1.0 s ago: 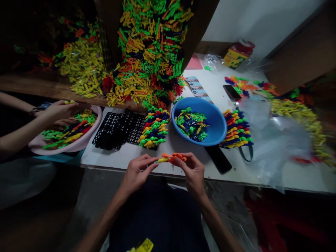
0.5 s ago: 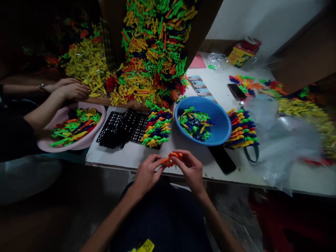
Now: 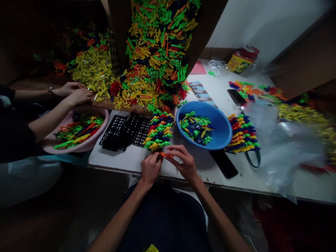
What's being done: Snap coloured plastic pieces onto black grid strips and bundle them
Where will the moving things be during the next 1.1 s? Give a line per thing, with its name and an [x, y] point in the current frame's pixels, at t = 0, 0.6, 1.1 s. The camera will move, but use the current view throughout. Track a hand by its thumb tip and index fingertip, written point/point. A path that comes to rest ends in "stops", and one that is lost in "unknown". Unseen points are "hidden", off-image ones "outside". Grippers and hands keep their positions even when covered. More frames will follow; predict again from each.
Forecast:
bunch of orange plastic pieces: [166, 155] [163, 149] hidden
right hand: [168, 157]/[165, 153] [166, 150]/[164, 147] [164, 146]/[163, 145]

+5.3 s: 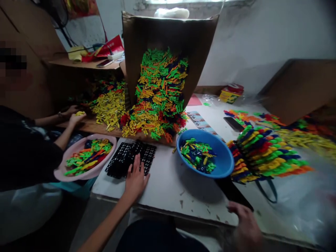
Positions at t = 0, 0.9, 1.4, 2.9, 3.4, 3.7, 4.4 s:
black grid strip: [146, 160] [175, 186] [173, 186] [164, 189] [170, 183] [174, 185] [152, 188]
bunch of green plastic pieces: hidden [191, 142] [173, 136] [166, 160] [160, 166] [159, 168] [150, 172]
bunch of dark blue and yellow pieces: hidden [226, 160] [177, 173] [172, 167] [160, 172] [156, 174] [129, 181]
left hand: [147, 171]/[144, 161] [190, 153]/[193, 152] [182, 131]/[180, 132] [164, 165]/[166, 164] [164, 178]/[157, 168] [160, 181]/[156, 177] [138, 182]/[135, 180]
right hand: [240, 204]/[231, 200] [233, 173]/[221, 172] [172, 180]/[170, 176] [169, 177]/[166, 174] [165, 182]/[160, 184] [161, 186]/[156, 187] [149, 191]/[155, 174]

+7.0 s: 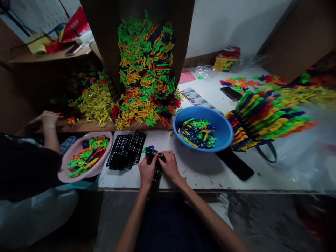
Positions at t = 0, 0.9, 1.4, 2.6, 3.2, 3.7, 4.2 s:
bunch of dark blue and yellow pieces: [152, 152] [164, 151] [158, 153] [158, 149] stops
handful of mixed coloured pieces: hidden hidden hidden hidden [207, 118] [185, 161] [186, 161]
left hand: [157, 155]/[156, 154] [149, 161]/[148, 157] [154, 162]/[151, 157] [155, 161]/[153, 156] [154, 164]/[149, 154] [160, 170]/[163, 166] unknown
right hand: [159, 156]/[157, 154] [159, 158]/[160, 155] [157, 158]/[157, 157] [191, 136]/[190, 123] [202, 127]/[201, 112] [186, 165]/[180, 152] [182, 153]/[178, 152]

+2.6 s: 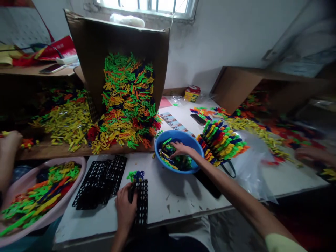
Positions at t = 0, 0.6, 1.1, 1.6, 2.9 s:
handful of mixed coloured pieces: hidden [184, 143] [167, 185] [168, 187] [173, 190]
bunch of dark blue and yellow pieces: hidden hidden [153, 191] hidden [133, 181]
left hand: [136, 190]/[134, 184] [135, 194]/[131, 184] [142, 201]/[145, 195] unknown
right hand: [171, 158]/[169, 145] [180, 151]/[178, 138] [168, 190]/[162, 177] [164, 179]/[160, 177] [147, 182]/[146, 180]

